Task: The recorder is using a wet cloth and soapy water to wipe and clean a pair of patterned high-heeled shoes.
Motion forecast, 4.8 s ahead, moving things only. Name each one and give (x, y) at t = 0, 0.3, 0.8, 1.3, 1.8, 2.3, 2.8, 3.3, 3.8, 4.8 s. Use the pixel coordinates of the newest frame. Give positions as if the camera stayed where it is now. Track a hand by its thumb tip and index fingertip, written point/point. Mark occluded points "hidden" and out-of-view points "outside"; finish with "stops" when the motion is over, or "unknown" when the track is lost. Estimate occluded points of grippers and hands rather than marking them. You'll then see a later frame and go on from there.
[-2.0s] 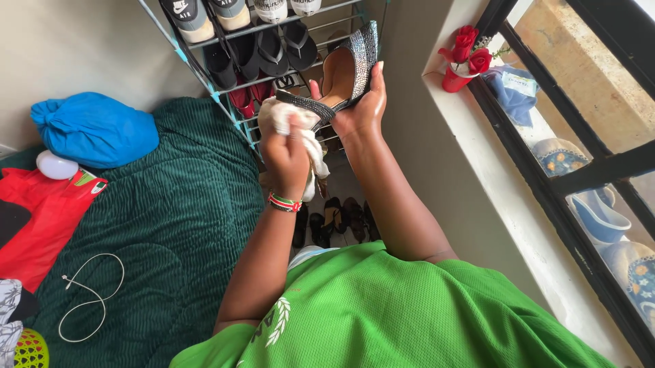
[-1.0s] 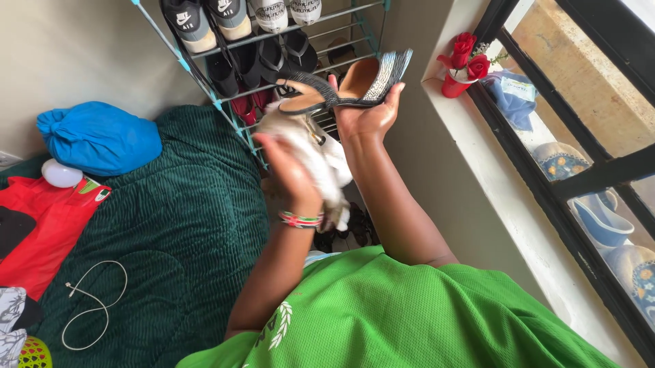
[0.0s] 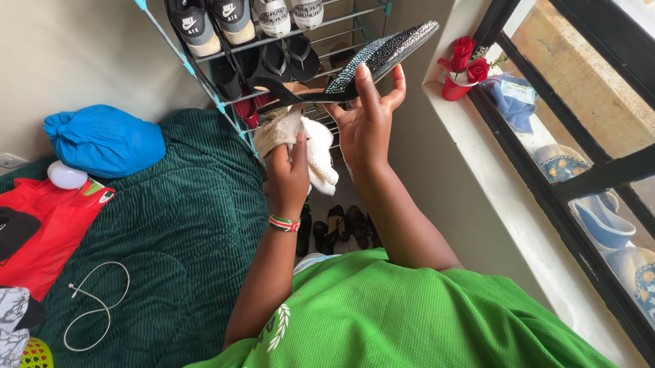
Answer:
sparkly black high-heeled shoe: (346, 82) (349, 79) (333, 87) (322, 87) (323, 84) (337, 77) (339, 81) (350, 89) stops
white cleaning cloth: (299, 143) (305, 149) (292, 160) (297, 132) (298, 146) (301, 151) (309, 160) (308, 172) stops
left hand: (301, 135)/(298, 132) (313, 141)/(312, 136) (297, 141)/(289, 138) (278, 126)/(269, 97) (309, 151)/(295, 121) (321, 149)/(311, 138) (310, 156)/(303, 137) (316, 167)/(301, 137) (316, 176)/(296, 134) (316, 175)/(295, 130)
right hand: (365, 73)/(396, 61) (371, 71)/(402, 54) (382, 74)/(366, 71) (373, 77)/(355, 87) (383, 71)/(346, 76) (404, 68)/(368, 54) (412, 68)/(362, 56) (439, 68)/(384, 44) (448, 69)/(399, 42) (448, 67)/(396, 37)

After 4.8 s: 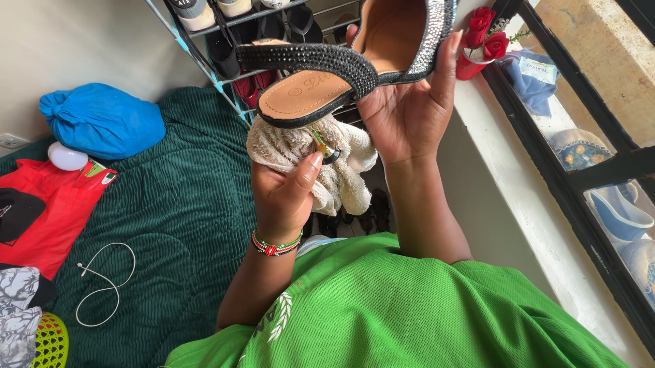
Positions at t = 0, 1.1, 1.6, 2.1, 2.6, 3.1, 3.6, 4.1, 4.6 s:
sparkly black high-heeled shoe: (353, 64) (285, 89) (257, 88) (265, 113) (271, 113) (283, 84) (310, 70) (340, 69) (350, 72)
white cleaning cloth: (309, 158) (304, 167) (282, 166) (321, 197) (319, 182) (276, 158) (271, 160) (270, 191) (259, 201)
left hand: (314, 158)/(291, 109) (328, 165)/(299, 125) (303, 167)/(272, 129) (294, 195)/(263, 138) (303, 195)/(279, 128) (312, 169)/(295, 129) (300, 160)/(292, 133) (283, 200)/(273, 169) (266, 163)/(257, 140)
right hand: (461, 39)/(403, 4) (350, 66)/(342, 57) (346, 174)/(349, 175) (339, 203)/(344, 204) (333, 214)/(348, 215) (327, 187)/(328, 171) (341, 149)/(317, 137) (330, 138)/(318, 135) (339, 123)/(330, 131)

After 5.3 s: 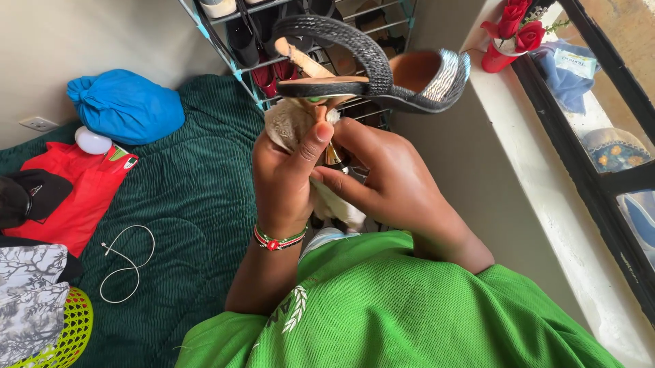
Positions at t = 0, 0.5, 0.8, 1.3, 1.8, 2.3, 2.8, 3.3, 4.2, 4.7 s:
sparkly black high-heeled shoe: (368, 80) (347, 71) (313, 66) (302, 38) (305, 40) (305, 44) (307, 53) (317, 65) (309, 69) (308, 59)
white cleaning cloth: (297, 131) (301, 128) (313, 127) (320, 85) (331, 84) (330, 84) (333, 89) (336, 99) (331, 105) (327, 101)
left hand: (323, 128)/(322, 106) (318, 135)/(322, 111) (311, 139)/(307, 135) (306, 107)/(305, 101) (312, 105)/(316, 92) (305, 111)/(307, 111) (306, 120)/(307, 92) (312, 127)/(315, 84) (298, 139)/(305, 85) (289, 130)/(286, 82)
right hand: (316, 178)/(320, 136) (319, 179)/(325, 150) (327, 169)/(324, 145) (338, 120)/(323, 105) (338, 117)/(326, 104) (333, 132)/(324, 109) (334, 136)/(327, 120) (329, 141)/(328, 131) (333, 161)/(321, 138) (329, 154)/(317, 134)

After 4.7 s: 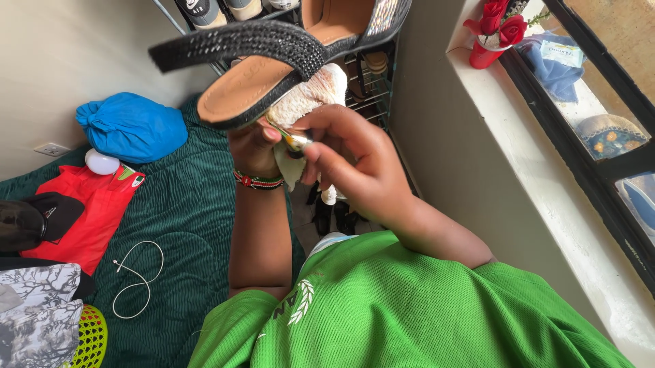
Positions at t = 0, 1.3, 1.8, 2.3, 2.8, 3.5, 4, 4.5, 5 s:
sparkly black high-heeled shoe: (289, 59) (318, 64) (359, 31) (390, 4) (373, 12) (358, 26) (353, 42) (324, 47) (327, 104)
white cleaning cloth: (312, 100) (308, 143) (314, 117) (316, 77) (323, 77) (319, 102) (340, 149) (332, 140) (334, 173)
left hand: (275, 130)/(271, 84) (270, 93)/(293, 84) (257, 63)/(286, 49) (299, 69)/(292, 48) (309, 52)/(302, 41) (281, 47)/(309, 52) (310, 80)/(326, 69) (321, 100)/(327, 93) (324, 152)/(329, 148)
right hand: (313, 149)/(301, 131) (380, 70)/(324, 63) (418, 46)/(388, 17) (418, 21)/(407, 5) (404, 29)/(392, 15) (417, 20)/(361, 36) (406, 21)/(353, 26) (355, 112)/(351, 111) (343, 150)/(342, 141)

